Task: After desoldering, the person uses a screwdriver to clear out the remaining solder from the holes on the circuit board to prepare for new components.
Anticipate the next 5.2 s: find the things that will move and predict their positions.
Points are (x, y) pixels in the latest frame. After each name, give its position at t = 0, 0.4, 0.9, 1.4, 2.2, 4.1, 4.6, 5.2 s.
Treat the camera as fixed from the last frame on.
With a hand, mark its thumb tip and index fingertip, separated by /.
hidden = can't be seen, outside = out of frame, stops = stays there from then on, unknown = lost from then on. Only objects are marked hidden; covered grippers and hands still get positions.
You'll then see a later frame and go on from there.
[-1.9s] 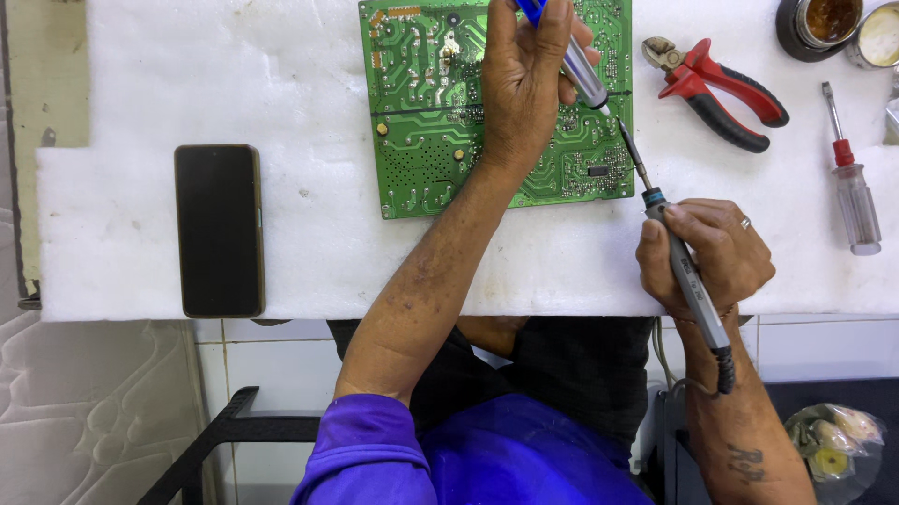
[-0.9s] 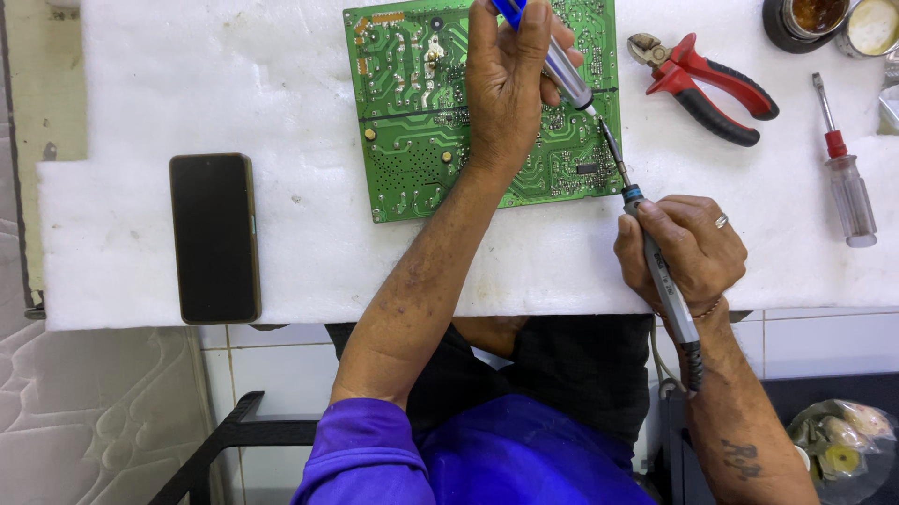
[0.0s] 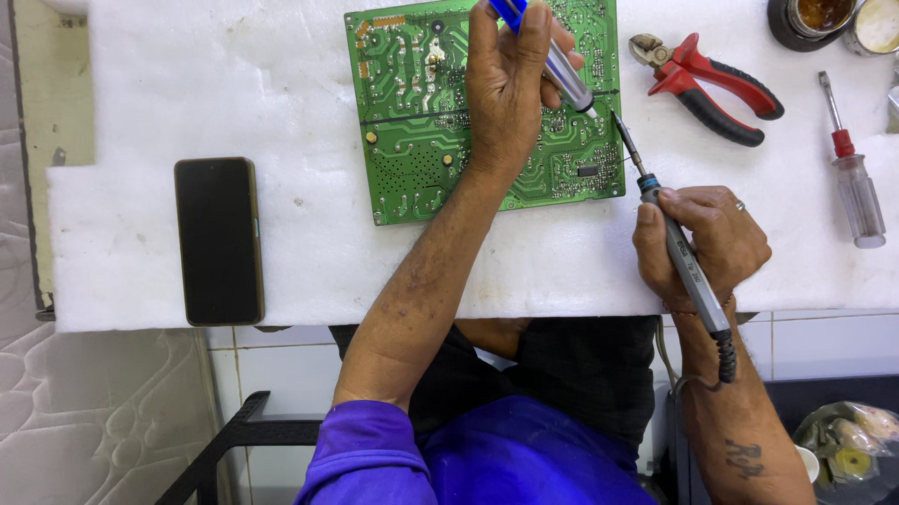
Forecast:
blue and silver desoldering pump: (535, 36) (536, 38) (541, 48) (539, 51) (541, 52) (534, 24) (534, 39) (638, 127)
grey soldering iron: (677, 241) (762, 229) (733, 244) (721, 237) (720, 229) hidden outside outside
left hand: (535, 17)/(537, 18) (533, 18)/(538, 22) (528, 26)/(528, 5) (530, 31)/(532, 25) (531, 29)/(536, 27) (532, 6)/outside (531, 13)/(535, 9) (701, 107)/(675, 109)
right hand: (651, 202)/(664, 204) (750, 201)/(751, 191) (702, 211)/(708, 204) (691, 204)/(701, 198) (691, 201)/(700, 194) unknown

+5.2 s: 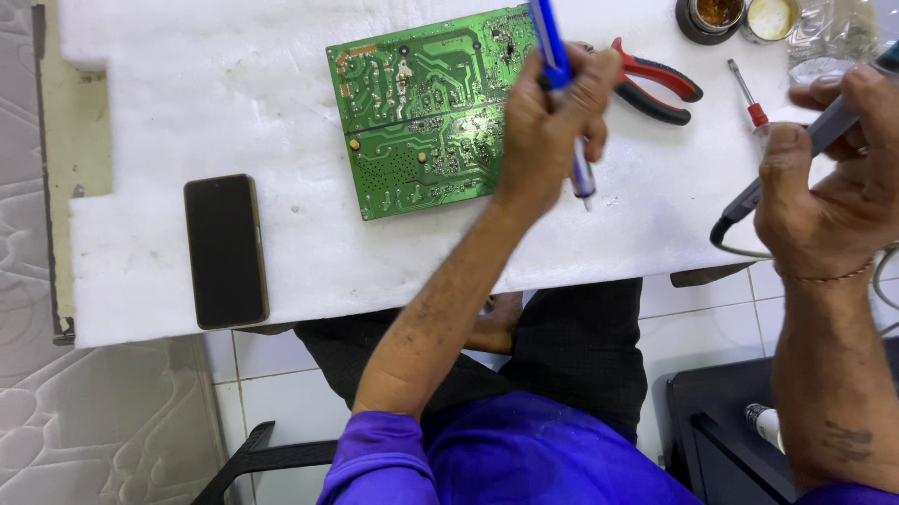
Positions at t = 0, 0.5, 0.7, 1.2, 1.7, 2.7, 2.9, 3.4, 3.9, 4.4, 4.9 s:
blue and silver desoldering pump: (562, 95) (673, 132) (682, 127) (693, 111) (641, 154) (462, 50) (463, 52) (465, 52) (479, 55) stops
grey soldering iron: (836, 122) (735, 88) (739, 74) (757, 71) (781, 66) (672, 88) (678, 113) stops
left hand: (603, 70)/(589, 78) (744, 116)/(723, 84) (754, 97)/(737, 71) (777, 84)/(759, 77) (693, 134)/(693, 119) (466, 25)/(477, 31) (465, 27)/(485, 37) (468, 27)/(478, 35) (488, 33)/(496, 32) (492, 35)/(501, 31) (495, 36)/(502, 30)
right hand: (790, 127)/(850, 75) (734, 111)/(754, 88) (754, 111)/(759, 80) (727, 248)/(720, 216) (843, 132)/(833, 78) (697, 64)/(687, 80) (683, 92)/(697, 118) (680, 87)/(682, 110) stops

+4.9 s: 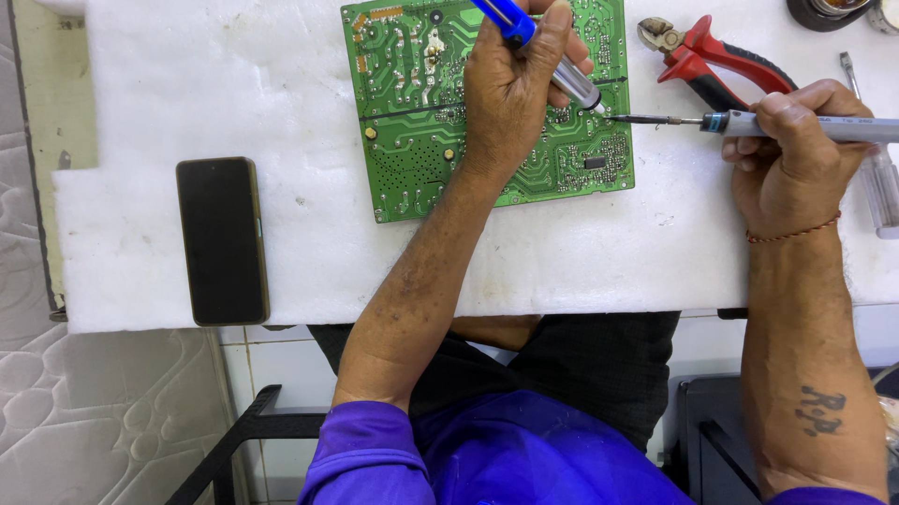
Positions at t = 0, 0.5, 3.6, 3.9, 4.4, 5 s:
blue and silver desoldering pump: (535, 43) (540, 41) (582, 64) (589, 75) (595, 80) (589, 71)
left hand: (555, 21)/(564, 11) (561, 26)/(563, 5) (579, 34)/(577, 70) (604, 39)/(582, 80) (608, 40)/(580, 82) (605, 46)/(602, 45)
right hand: (770, 101)/(775, 124) (769, 106)/(767, 132) (775, 107)/(783, 137) (773, 107)/(779, 140) (771, 109)/(777, 141) (797, 119)/(791, 141)

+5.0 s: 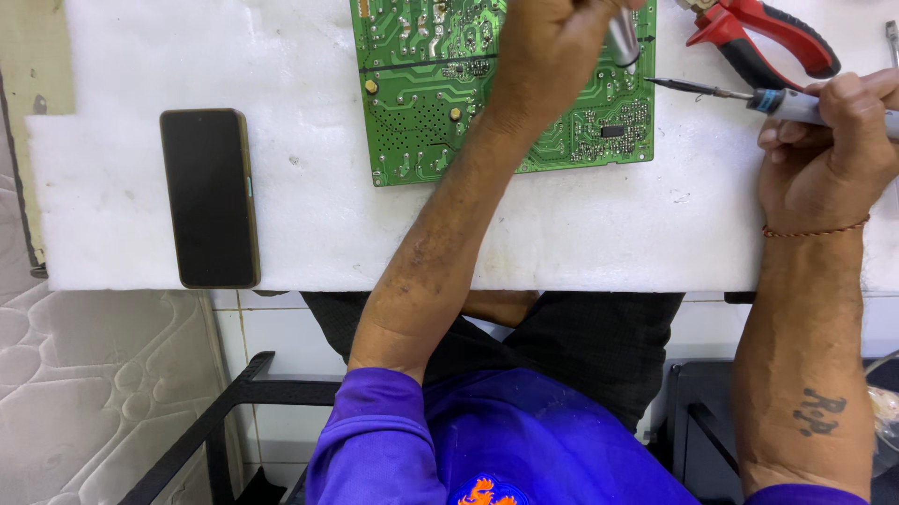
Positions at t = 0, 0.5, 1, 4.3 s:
blue and silver desoldering pump: (618, 20) (588, 11) (585, 11) (637, 40)
left hand: outside outside outside/(553, 18) outside/(658, 6)
right hand: (838, 87)/(827, 112) (820, 88)/(817, 113) stops

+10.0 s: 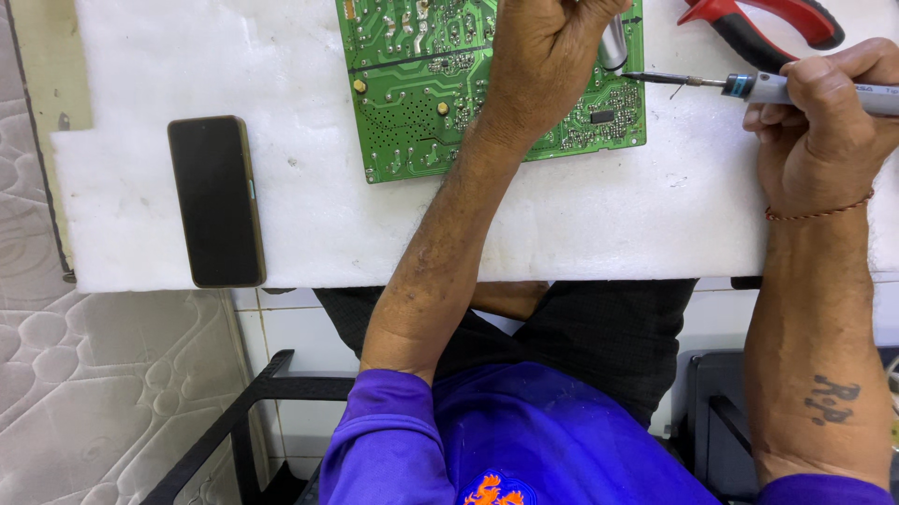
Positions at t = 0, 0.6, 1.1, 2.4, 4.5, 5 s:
blue and silver desoldering pump: (611, 25) (616, 36) outside outside hidden (582, 1)
grey soldering iron: (780, 90) (819, 89) (789, 91) (783, 89) stops
right hand: (801, 69)/(814, 91) (851, 70)/(838, 91) (813, 67)/(814, 92) (802, 61)/(806, 91) (793, 66)/(813, 97) (801, 71)/(809, 96)

